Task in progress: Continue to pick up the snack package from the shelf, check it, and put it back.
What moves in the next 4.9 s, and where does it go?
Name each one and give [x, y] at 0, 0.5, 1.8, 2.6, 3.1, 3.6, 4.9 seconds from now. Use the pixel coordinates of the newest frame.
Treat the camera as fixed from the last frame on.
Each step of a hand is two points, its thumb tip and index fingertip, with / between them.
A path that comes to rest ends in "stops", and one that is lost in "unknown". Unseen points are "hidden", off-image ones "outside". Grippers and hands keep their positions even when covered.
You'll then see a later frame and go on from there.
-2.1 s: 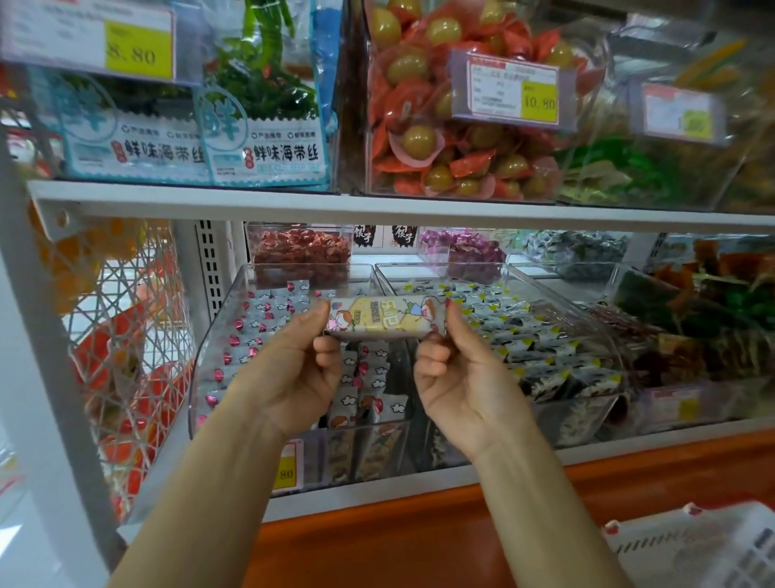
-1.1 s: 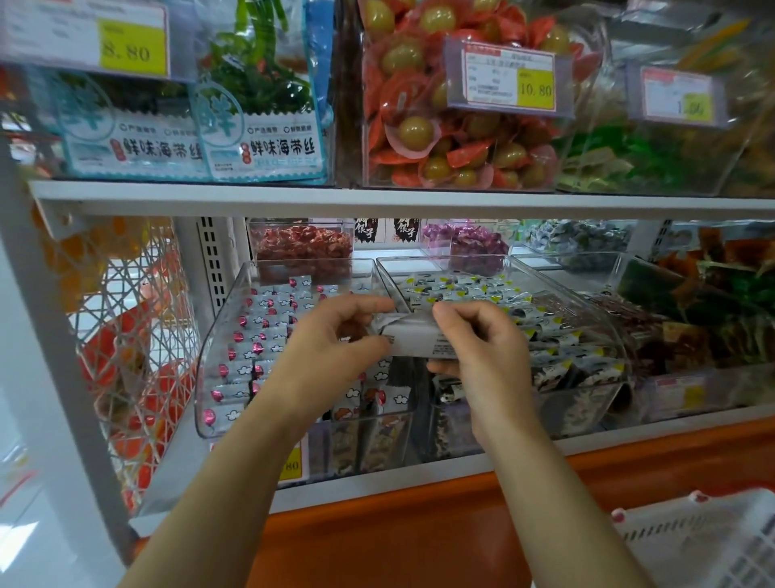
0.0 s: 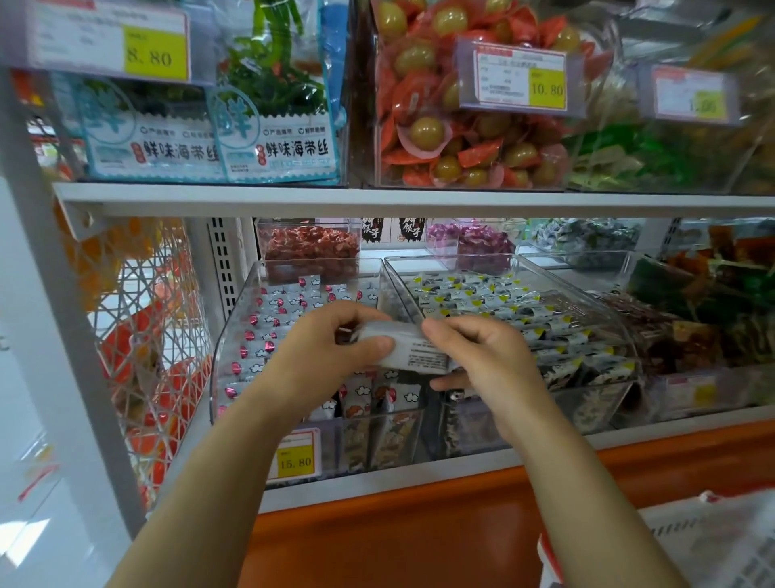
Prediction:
small white and yellow cartoon snack packet: [403, 348] [404, 349] [371, 302] hidden hidden hidden hidden
small white and yellow cartoon snack packet: hidden hidden hidden [395, 281] [388, 307] [412, 307] [414, 347]
left hand: [387, 338]/[393, 325] [371, 328]/[383, 322] [370, 346]/[353, 322] [340, 305]/[330, 283] [331, 292]/[346, 313] [359, 301]/[364, 306] [391, 319]/[380, 343]
right hand: [423, 321]/[414, 334] [432, 324]/[417, 340] [370, 286]/[379, 300] [427, 259]/[427, 269] [441, 307]/[431, 311] [466, 303]/[459, 306] [433, 312]/[432, 326]

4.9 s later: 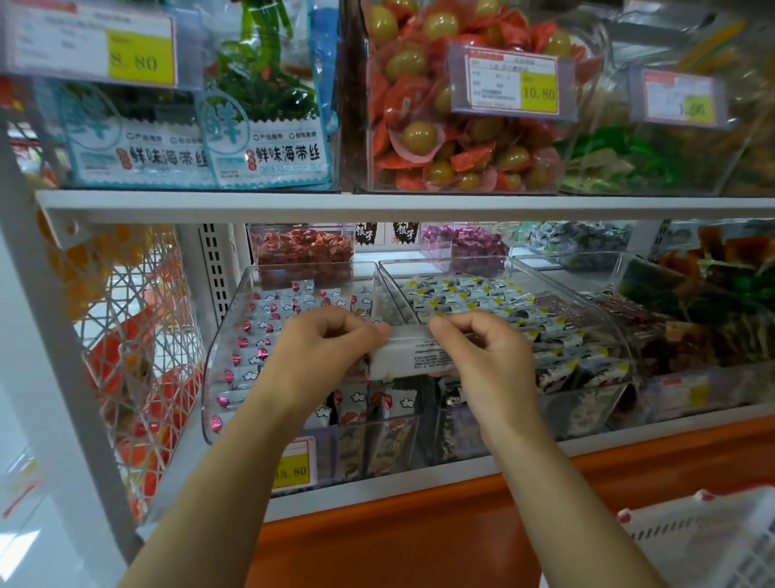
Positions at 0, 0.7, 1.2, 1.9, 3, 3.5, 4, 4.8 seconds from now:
small white and yellow cartoon snack packet: [409, 353] [408, 353] [393, 339] [375, 286] hidden hidden hidden hidden
small white and yellow cartoon snack packet: hidden hidden hidden hidden hidden [382, 279] [381, 322] [383, 313]
left hand: [386, 325]/[375, 349] [377, 343]/[384, 322] [355, 318]/[371, 323] [366, 337]/[350, 315] [348, 338]/[338, 318] [334, 318]/[321, 290] [321, 313]/[334, 320] [324, 309]/[328, 319]
right hand: [428, 317]/[428, 332] [436, 329]/[429, 342] [427, 316]/[413, 327] [381, 281]/[389, 265] [369, 289]/[363, 284] [418, 254]/[416, 254] [433, 309]/[426, 317] [440, 314]/[439, 318]

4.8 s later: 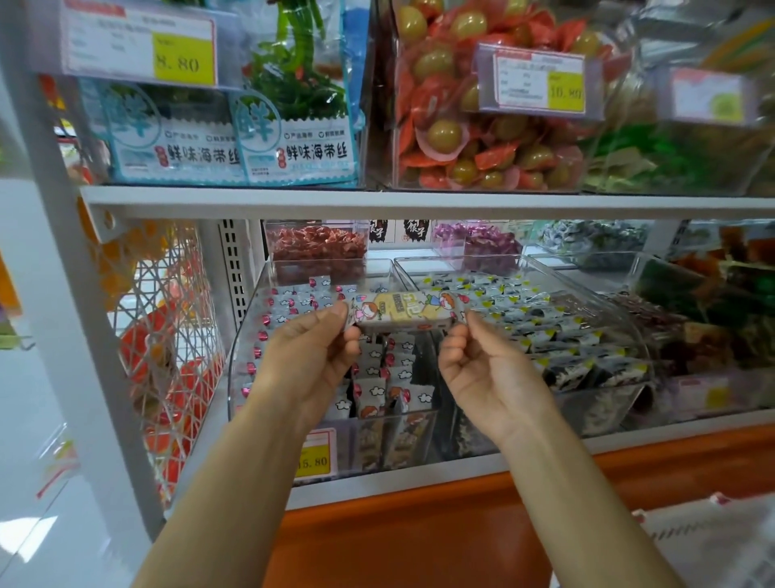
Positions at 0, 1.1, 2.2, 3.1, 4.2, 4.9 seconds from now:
small white and yellow cartoon snack packet: [403, 309] [418, 337] [413, 343] [447, 284] [379, 289] hidden
left hand: [345, 304]/[350, 315] [384, 321]/[390, 298] [386, 333]/[398, 315] [388, 306]/[376, 303] [381, 309]/[383, 305] [405, 365]/[403, 368]
right hand: [460, 311]/[459, 314] [445, 320]/[451, 327] [445, 322]/[439, 334] [454, 273]/[479, 273] [379, 288]/[376, 262] [398, 288]/[380, 287]

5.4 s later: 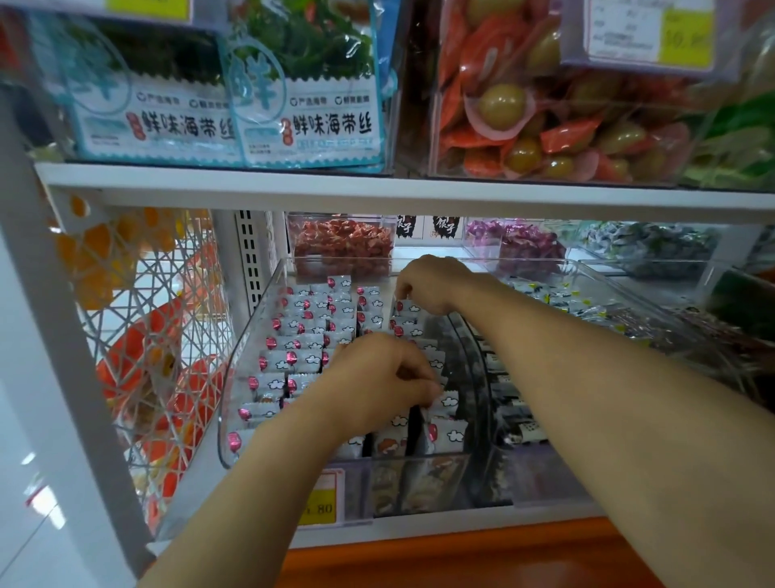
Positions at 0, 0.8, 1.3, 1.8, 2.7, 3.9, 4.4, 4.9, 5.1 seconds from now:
small white and yellow cartoon snack packet: hidden [404, 301] [439, 311] [434, 325] [456, 328] [446, 364] [449, 361] [454, 354] [445, 349]
left hand: [443, 384]/[442, 388] [383, 339]/[392, 333] [372, 317]/[359, 285] [375, 310]/[386, 334] [390, 312]/[411, 317] [413, 323]/[412, 358] [405, 310]/[418, 340] [394, 325]/[418, 311] [385, 314]/[411, 300]
right hand: [418, 287]/[395, 293] [410, 271]/[415, 272] [482, 271]/[498, 277] [497, 302]/[488, 314] [531, 294]/[519, 306] [468, 323]/[461, 331] [488, 327]/[484, 340] [494, 327]/[490, 346] [490, 327]/[483, 343]

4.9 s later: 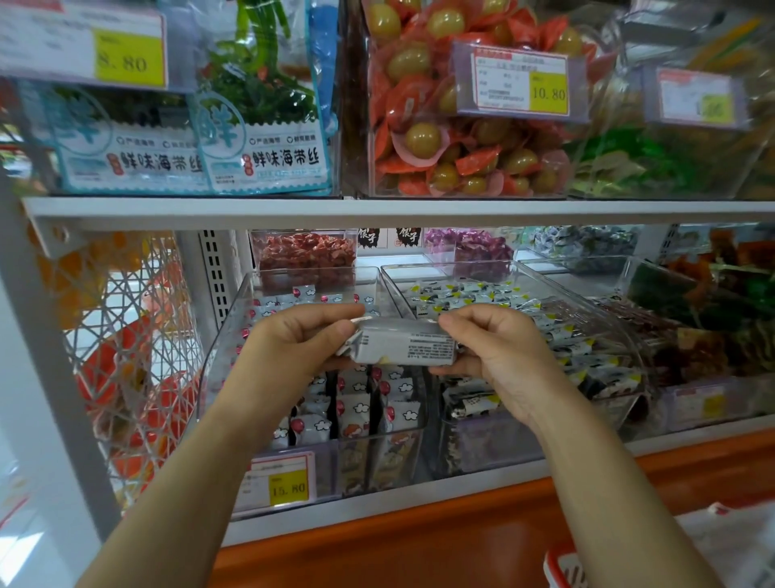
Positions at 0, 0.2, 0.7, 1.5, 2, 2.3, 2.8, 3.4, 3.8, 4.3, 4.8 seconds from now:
small white and yellow cartoon snack packet: [401, 342] [393, 339] [397, 339] [429, 278] [421, 279] [398, 266] [384, 260] [363, 293] [361, 301] hidden hidden
left hand: [350, 322]/[370, 308] [342, 313]/[363, 300] [354, 325]/[363, 287] [357, 293]/[360, 287] [366, 301]/[361, 310] [367, 310]/[363, 323] [370, 307]/[367, 301] [342, 302]/[333, 310] [322, 299]/[308, 297] [327, 302]/[323, 305] [332, 306]/[328, 311]
right hand: [436, 319]/[432, 334] [433, 319]/[426, 332] [430, 319]/[424, 329] [445, 270]/[449, 266] [436, 270]/[446, 275] [410, 257]/[425, 259] [391, 248]/[395, 243] [363, 291]/[361, 268] [373, 278]/[356, 271] [344, 306]/[348, 306] [369, 294]/[365, 302]

